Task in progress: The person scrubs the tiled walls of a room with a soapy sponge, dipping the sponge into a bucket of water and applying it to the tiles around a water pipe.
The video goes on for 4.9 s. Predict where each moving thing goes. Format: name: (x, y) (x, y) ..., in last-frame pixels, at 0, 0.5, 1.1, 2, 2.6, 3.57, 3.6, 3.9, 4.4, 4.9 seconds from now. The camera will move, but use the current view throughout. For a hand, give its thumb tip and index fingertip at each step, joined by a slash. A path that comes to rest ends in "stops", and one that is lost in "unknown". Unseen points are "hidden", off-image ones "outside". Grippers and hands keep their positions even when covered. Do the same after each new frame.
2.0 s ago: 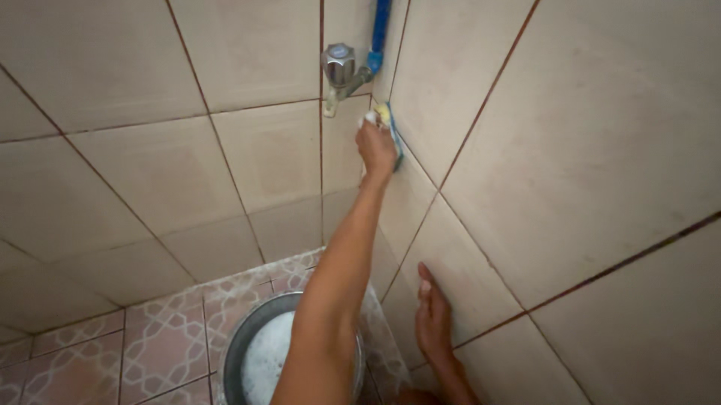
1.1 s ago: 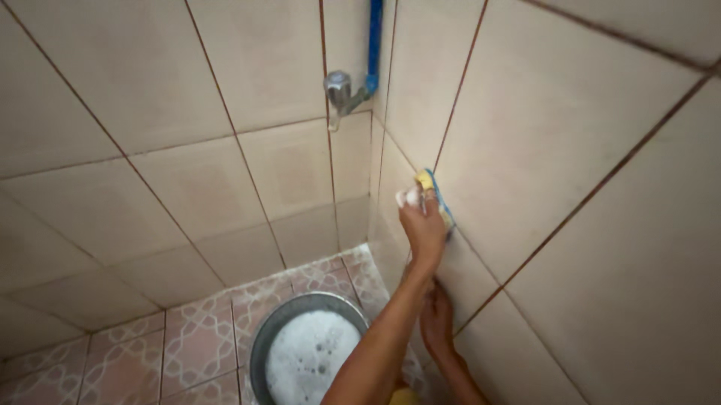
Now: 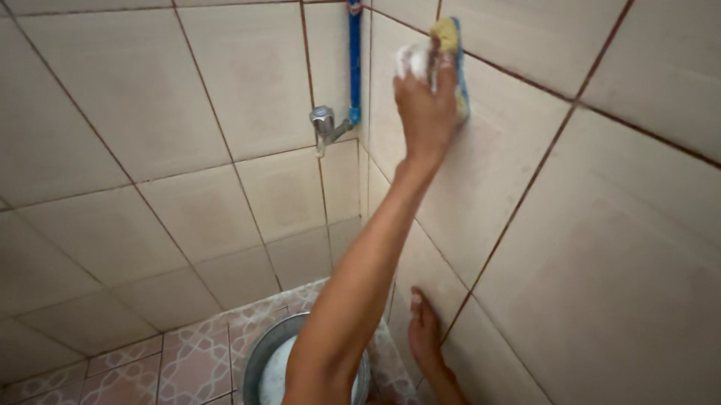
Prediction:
yellow and blue sponge: (452, 68) (515, 143) (416, 281) (406, 250) (412, 301) (413, 287) (411, 290) (416, 297) (434, 292) (413, 297)
left hand: (447, 57)/(443, 48) (514, 162)/(504, 144) (417, 281)/(406, 272) (409, 261)/(399, 243) (409, 302)/(399, 295) (414, 284)/(404, 275) (413, 284)/(404, 276) (416, 293)/(410, 282) (429, 294)/(422, 283) (410, 291)/(404, 284)
right hand: (416, 299)/(413, 291) (413, 320)/(409, 313) (419, 363)/(415, 354) (422, 362)/(416, 355) (406, 377)/(400, 373) (397, 379)/(391, 376) stops

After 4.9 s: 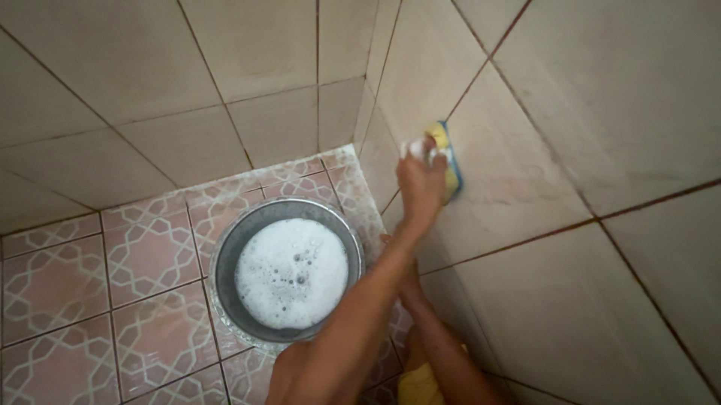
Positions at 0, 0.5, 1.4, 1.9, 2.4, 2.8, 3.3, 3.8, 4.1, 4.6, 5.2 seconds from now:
yellow and blue sponge: (445, 161) (493, 146) (533, 147) (520, 132) (494, 73) (429, 150) (418, 192) (415, 196) (433, 162) (491, 80) (413, 182)
left hand: (444, 153)/(435, 141) (494, 145)/(485, 135) (532, 150)/(516, 135) (518, 133)/(498, 115) (489, 66)/(477, 49) (422, 144)/(417, 130) (412, 183)/(409, 187) (410, 184)/(406, 184) (425, 153)/(425, 153) (478, 83)/(474, 70) (408, 169)/(404, 166)
right hand: (394, 241)/(384, 238) (392, 238)/(382, 237) (391, 238)/(381, 237) (412, 217)/(405, 212) (404, 223)/(403, 214) (401, 242)/(401, 234) (388, 261)/(390, 248) (391, 259)/(396, 240) (387, 252)/(394, 234) (384, 249)/(391, 231) (385, 254)/(390, 238)

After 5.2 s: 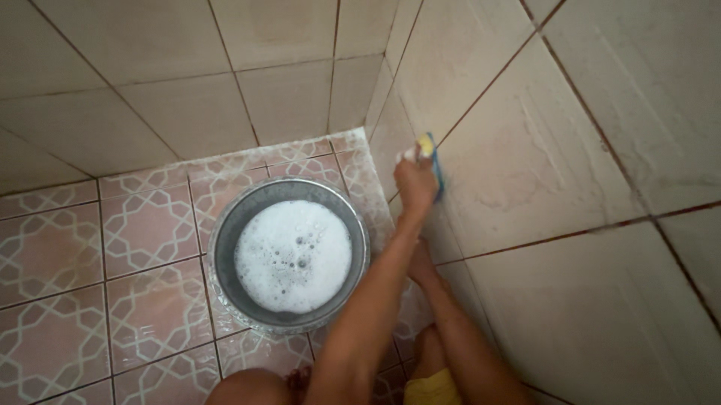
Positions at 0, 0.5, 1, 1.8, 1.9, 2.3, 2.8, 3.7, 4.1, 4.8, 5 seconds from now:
yellow and blue sponge: (430, 165) (450, 230) (430, 184) (471, 177) (488, 149) (526, 72) (441, 178) (637, 102) (506, 190) (522, 218) (603, 175)
left hand: (426, 151)/(422, 148) (437, 209)/(432, 220) (422, 172)/(418, 180) (465, 160)/(458, 166) (479, 127)/(471, 131) (532, 92)/(524, 82) (439, 175)/(427, 165) (636, 139)/(609, 125) (510, 202)/(503, 184) (523, 225)/(516, 210) (595, 203)/(581, 195)
right hand: (392, 242)/(398, 226) (387, 244)/(393, 229) (387, 246)/(393, 230) (381, 245)/(389, 227) (381, 242)/(389, 223) (388, 235)/(398, 216) (392, 235)/(401, 217) (386, 228)/(395, 211) (383, 233)/(392, 214) (385, 236)/(392, 219) (382, 235)/(388, 219)

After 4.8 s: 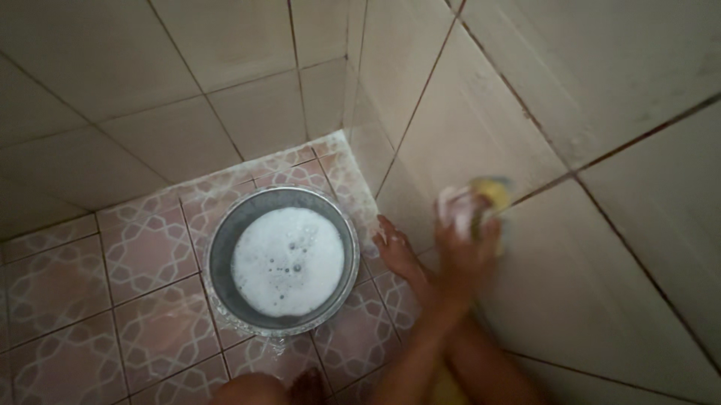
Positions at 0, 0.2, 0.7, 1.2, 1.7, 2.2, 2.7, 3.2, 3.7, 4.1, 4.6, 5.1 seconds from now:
yellow and blue sponge: (490, 208) (554, 163) (457, 225) (423, 224) (396, 166) (432, 242) (406, 177) (393, 156) (390, 136) (385, 111) (378, 101) (393, 152)
left hand: (491, 214)/(484, 201) (550, 189)/(537, 184) (455, 236)/(451, 226) (424, 225)/(410, 217) (394, 158)/(383, 156) (428, 235)/(409, 226) (400, 169)/(393, 170) (389, 146)/(379, 147) (384, 125)/(375, 128) (379, 96)/(367, 94) (373, 89)/(362, 90) (390, 140)/(380, 138)
right hand: (374, 234)/(380, 216) (371, 233)/(376, 217) (374, 238)/(374, 225) (370, 241)/(373, 229) (370, 243)/(370, 234) (375, 240)/(375, 228) (376, 241)/(374, 228) (382, 237)/(380, 219) (387, 229)/(389, 211) (396, 230)/(399, 211) (402, 230)/(405, 211) (385, 234)/(383, 220)

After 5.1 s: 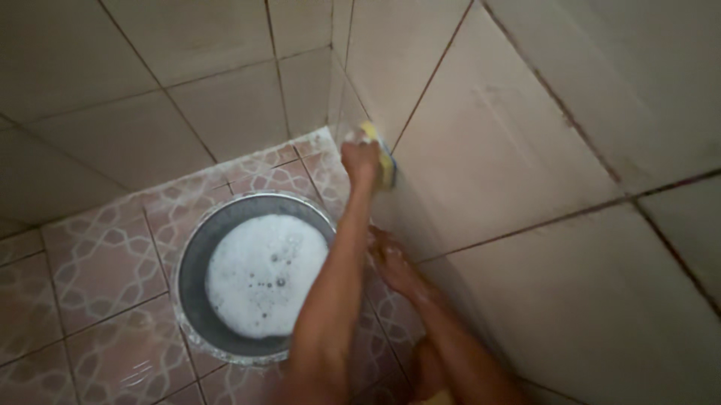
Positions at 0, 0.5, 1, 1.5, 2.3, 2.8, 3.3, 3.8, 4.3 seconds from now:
yellow and blue sponge: (379, 154) (401, 194) (396, 186) (377, 182) (367, 211) (378, 181) (376, 194) (367, 209) hidden
left hand: (374, 142)/(364, 139) (397, 190)/(388, 187) (394, 186)/(388, 183) (374, 181)/(372, 181) (370, 207)/(368, 209) (374, 179)/(371, 172) (372, 187)/(372, 193) (371, 200)/(371, 206) (378, 240)/(377, 240)
right hand: (372, 244)/(369, 229) (362, 256)/(360, 246) (366, 265)/(366, 256) (375, 270)/(377, 262) (385, 283)/(378, 265) (383, 269)/(376, 259) (394, 270)/(389, 258) (395, 248)/(394, 235) (373, 249)/(370, 234)

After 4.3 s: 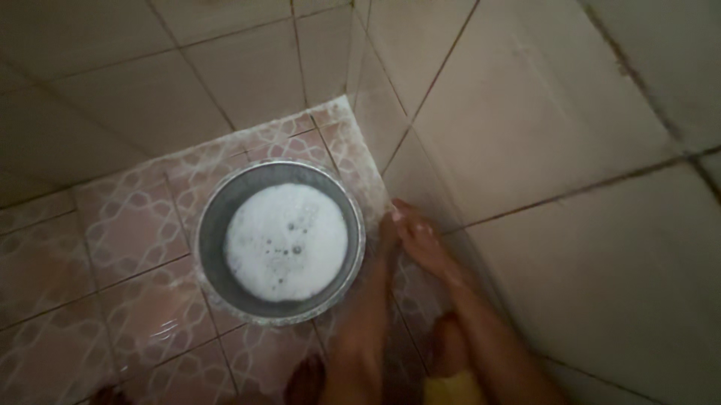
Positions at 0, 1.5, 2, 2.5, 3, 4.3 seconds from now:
yellow and blue sponge: hidden (445, 218) (447, 226) (428, 239) hidden (283, 238)
left hand: (401, 217)/(399, 217) (444, 227)/(426, 215) (444, 239)/(433, 223) (421, 243)/(413, 231) (404, 235)/(405, 221) (303, 243)/(285, 236)
right hand: (399, 220)/(397, 206) (383, 218)/(376, 196) (380, 216)/(374, 196) (380, 220)/(374, 201) (381, 223)/(376, 206) (357, 241)/(372, 234)

